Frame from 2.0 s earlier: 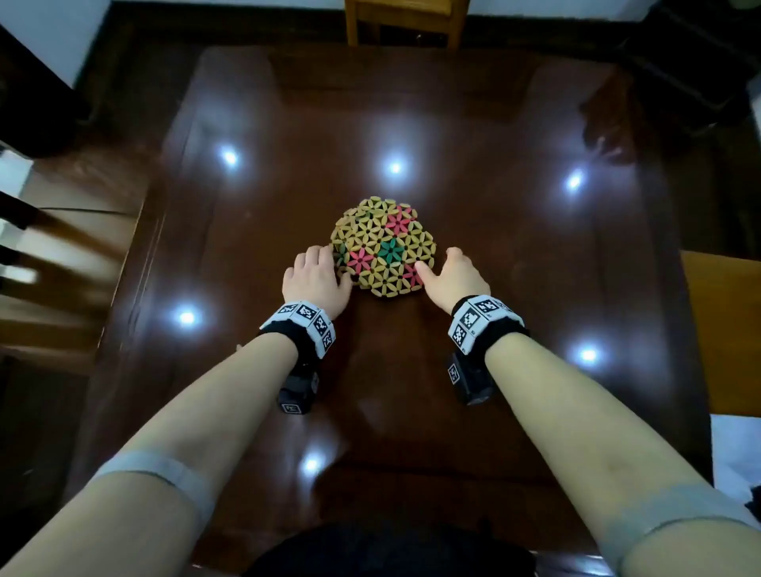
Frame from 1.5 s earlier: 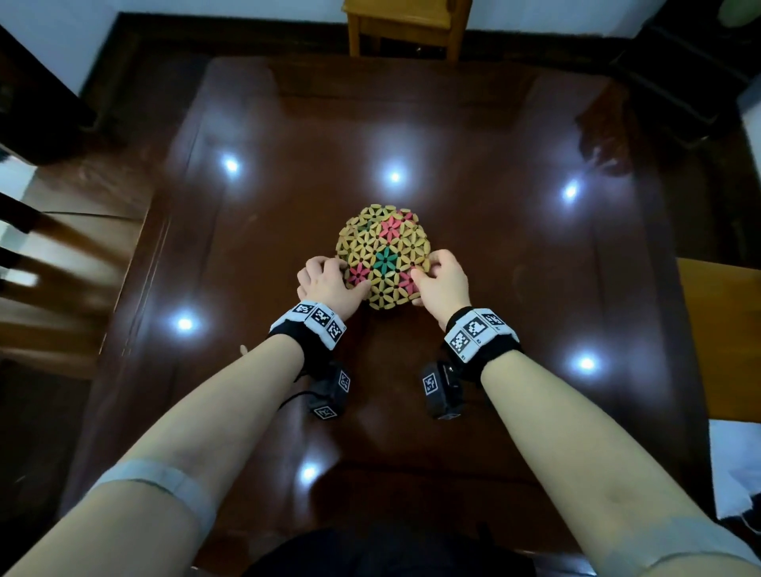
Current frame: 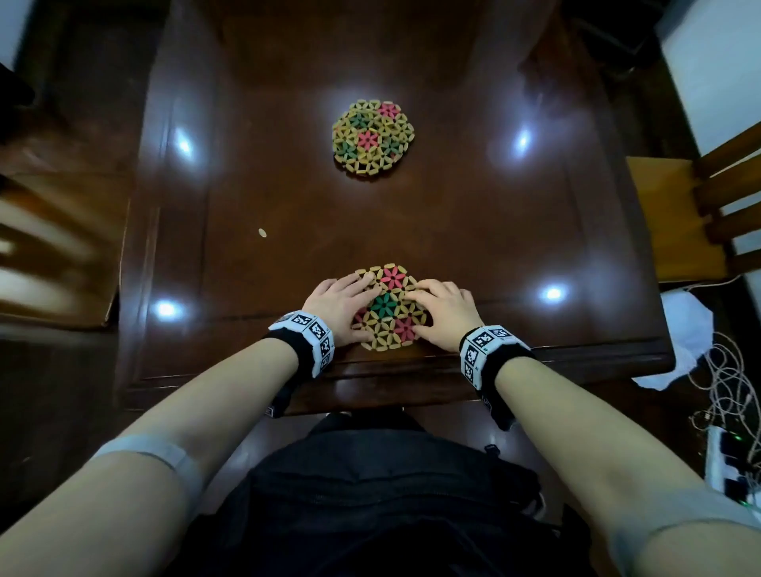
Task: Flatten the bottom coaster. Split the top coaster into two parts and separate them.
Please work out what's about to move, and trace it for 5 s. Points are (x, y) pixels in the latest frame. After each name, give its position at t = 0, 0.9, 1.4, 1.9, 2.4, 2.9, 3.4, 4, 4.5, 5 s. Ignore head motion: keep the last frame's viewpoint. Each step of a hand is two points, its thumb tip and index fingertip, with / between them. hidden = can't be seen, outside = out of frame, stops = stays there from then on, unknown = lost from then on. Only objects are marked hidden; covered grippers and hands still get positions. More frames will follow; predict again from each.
left hand: (374, 334)/(381, 281) (371, 344)/(381, 292) (374, 341)/(385, 291) (379, 343)/(390, 292) (380, 342)/(391, 291) (383, 343)/(390, 290) (385, 341)/(390, 289) (349, 180)/(334, 168) (353, 149)/(337, 154) (345, 157)/(333, 158)
right hand: (412, 322)/(404, 290) (410, 336)/(405, 302) (413, 335)/(408, 300) (416, 337)/(413, 301) (418, 332)/(413, 303) (418, 331)/(412, 292) (419, 332)/(412, 292) (420, 196)/(421, 193) (394, 155)/(395, 162) (389, 165)/(390, 168)

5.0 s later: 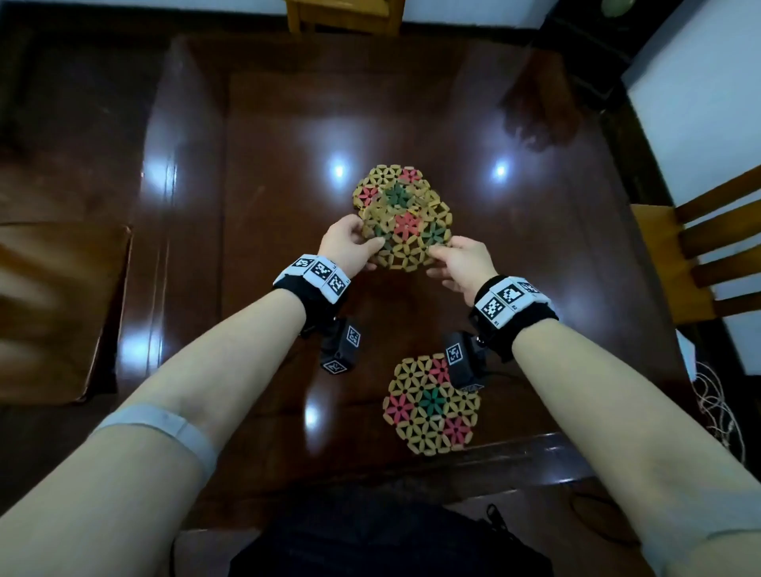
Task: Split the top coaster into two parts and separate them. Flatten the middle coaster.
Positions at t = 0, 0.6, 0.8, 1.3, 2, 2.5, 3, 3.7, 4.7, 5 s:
bamboo coaster with pink center and green flowers: (405, 227) (342, 386) (291, 411) (156, 363) (177, 301) (228, 227) (230, 209) (214, 230) stops
left hand: (381, 238)/(369, 240) (307, 387)/(294, 401) (259, 403)/(235, 425) (115, 365)/(121, 346) (137, 286)/(150, 273) (204, 201)/(220, 200) (212, 201)/(255, 190) (194, 215)/(239, 212) stops
right hand: (428, 246)/(429, 250) (367, 416)/(376, 397) (314, 428)/(325, 431) (169, 383)/(190, 394) (182, 329)/(210, 317) (221, 258)/(253, 254) (208, 234)/(244, 219) (197, 251)/(226, 245) (196, 247)/(245, 242) (195, 248)/(244, 244)

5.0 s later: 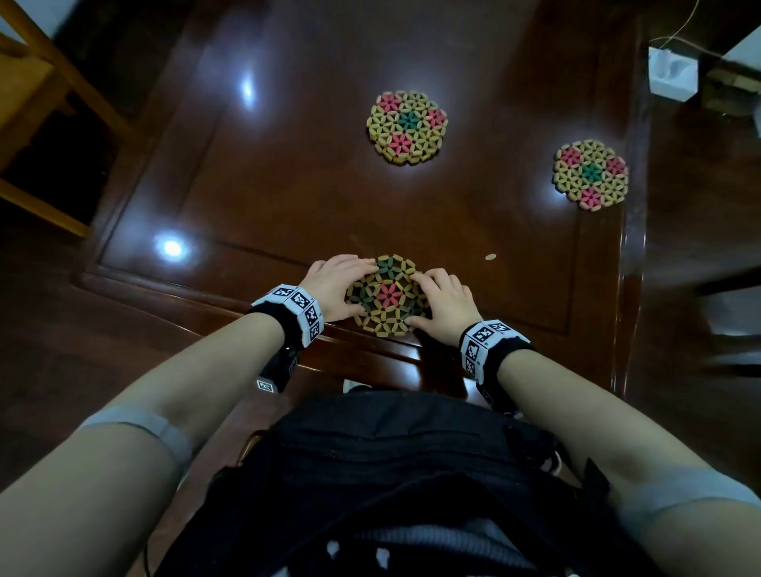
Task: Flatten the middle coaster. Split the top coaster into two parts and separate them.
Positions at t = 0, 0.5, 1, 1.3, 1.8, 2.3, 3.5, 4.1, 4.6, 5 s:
bamboo coaster with green center and pink flowers: (408, 124) (408, 124) (408, 124) (409, 124) (415, 125) (375, 179) (25, 158) (105, 78) (153, 44) (197, 39)
left hand: (366, 308)/(378, 263) (351, 238)/(356, 217) (385, 142)/(370, 126) (388, 115)/(363, 103) (394, 115)/(388, 97) (345, 159)/(332, 165) outside (59, 52)/(64, 46) (136, 22)/(136, 16) outside/(187, 5)
right hand: (406, 316)/(414, 272) (448, 271)/(452, 243) (446, 191)/(449, 167) (435, 146)/(451, 131) (436, 135)/(436, 135) (411, 166)/(412, 163) (47, 154)/(77, 151) (111, 88)/(148, 92) (127, 57)/(176, 56) (180, 55)/(218, 71)

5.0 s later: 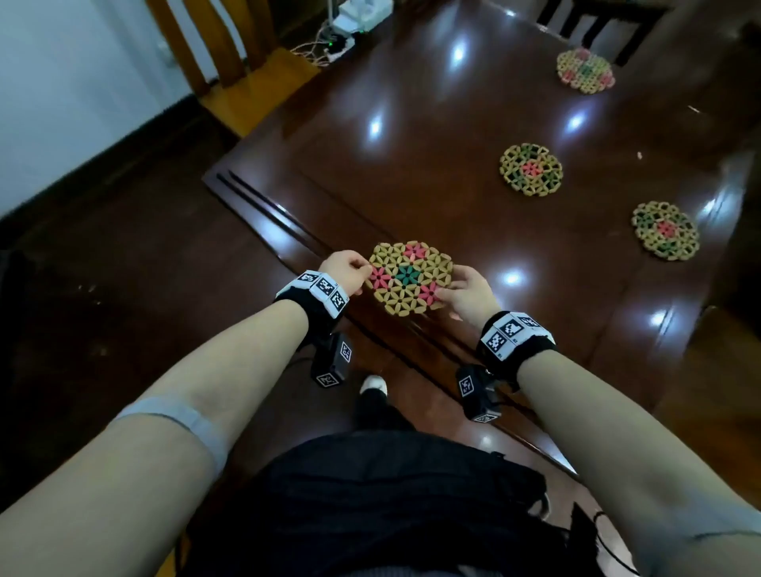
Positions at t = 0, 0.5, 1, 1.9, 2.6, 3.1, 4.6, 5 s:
bamboo coaster with green center and pink flowers: (409, 277) (426, 251) (424, 256) (424, 267) stops
bamboo coaster with pink center and green flowers: (531, 169) (531, 169) (531, 169) (531, 169) (531, 169) (531, 169) (485, 179) (405, 164)
left hand: (372, 264)/(372, 271) (391, 244)/(384, 244) (399, 259)/(420, 232) (399, 273)/(422, 240) (413, 232)/(429, 211) (481, 163)/(481, 153) (486, 154)/(466, 159) (403, 138)/(378, 134)
right hand: (436, 294)/(447, 273) (444, 270)/(466, 249) (431, 277)/(452, 251) (430, 290)/(453, 260) (470, 271)/(499, 251) (516, 207)/(529, 191) (509, 170)/(512, 174) (427, 155)/(429, 162)

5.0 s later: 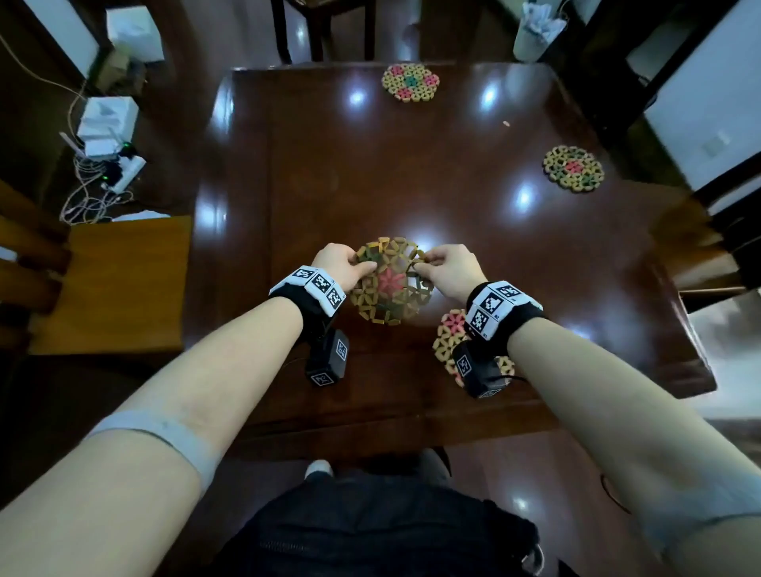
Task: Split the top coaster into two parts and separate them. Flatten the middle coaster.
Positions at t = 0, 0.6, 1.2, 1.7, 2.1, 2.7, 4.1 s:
bamboo coaster with pink center and green flowers: (391, 281) (283, 358) (181, 310) (211, 262) (249, 218) (259, 215) (251, 204)
left hand: (376, 262)/(353, 277) (255, 345)/(258, 343) (163, 280)/(170, 285) (199, 242)/(213, 228) (242, 199)/(255, 185) (246, 216)/(276, 196) (247, 181)/(266, 171)
right hand: (415, 263)/(417, 266) (299, 328)/(310, 348) (204, 299)/(212, 309) (223, 279)/(249, 270) (252, 237)/(282, 232) (258, 240)/(286, 230) (242, 224)/(280, 217)

